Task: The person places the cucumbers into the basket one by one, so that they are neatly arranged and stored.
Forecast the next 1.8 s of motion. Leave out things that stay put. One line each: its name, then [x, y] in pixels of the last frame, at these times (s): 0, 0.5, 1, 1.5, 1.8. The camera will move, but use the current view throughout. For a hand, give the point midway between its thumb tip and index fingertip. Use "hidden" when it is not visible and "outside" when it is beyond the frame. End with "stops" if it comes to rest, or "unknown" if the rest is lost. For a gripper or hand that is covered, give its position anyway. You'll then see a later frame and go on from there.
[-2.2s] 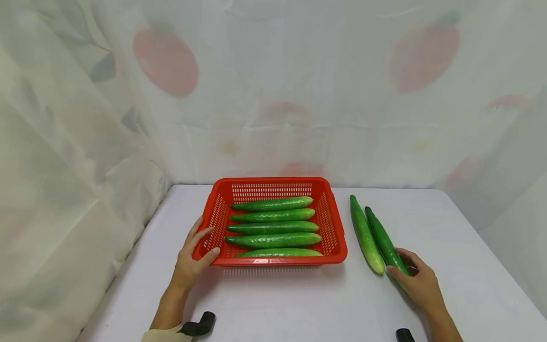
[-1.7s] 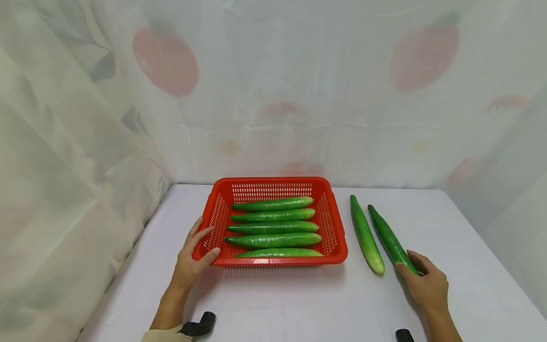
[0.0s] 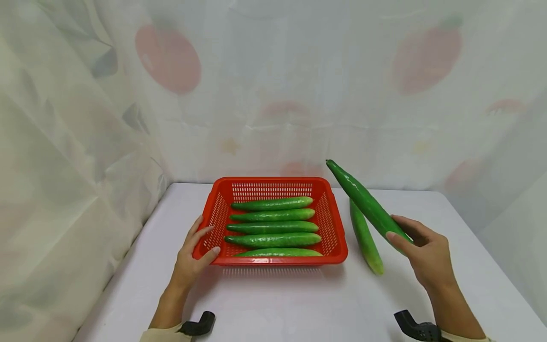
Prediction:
dark green cucumber: [371, 207] [349, 193] [325, 191] [305, 193] [293, 193]
right hand: [386, 227] [366, 209] [345, 202] [323, 196] [312, 195]

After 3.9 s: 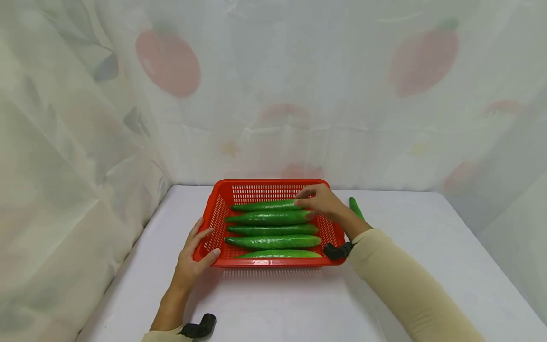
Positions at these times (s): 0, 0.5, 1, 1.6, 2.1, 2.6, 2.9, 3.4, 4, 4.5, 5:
light green cucumber: [356, 211] [356, 211] [356, 211] [356, 211] [356, 211] [356, 211] [356, 211] [356, 211] [356, 211] [365, 238] [364, 237]
right hand: [289, 202] [294, 196] [314, 189] [353, 194] [385, 204] [391, 217] [389, 223] [382, 230] [372, 240] [364, 246] [367, 248]

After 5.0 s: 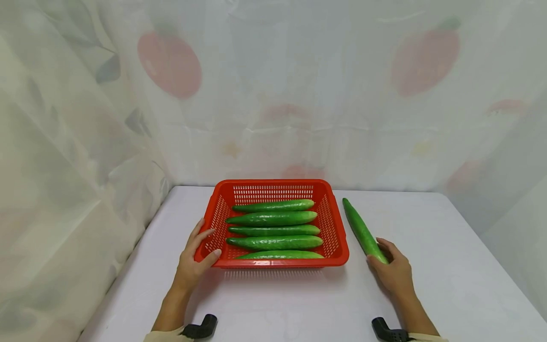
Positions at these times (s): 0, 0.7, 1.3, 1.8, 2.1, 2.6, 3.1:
light green cucumber: [365, 237] [373, 231] [378, 207] [356, 199] [341, 199] [314, 202] [294, 207]
right hand: [368, 248] [380, 243] [389, 224] [373, 212] [359, 210] [335, 211] [313, 213]

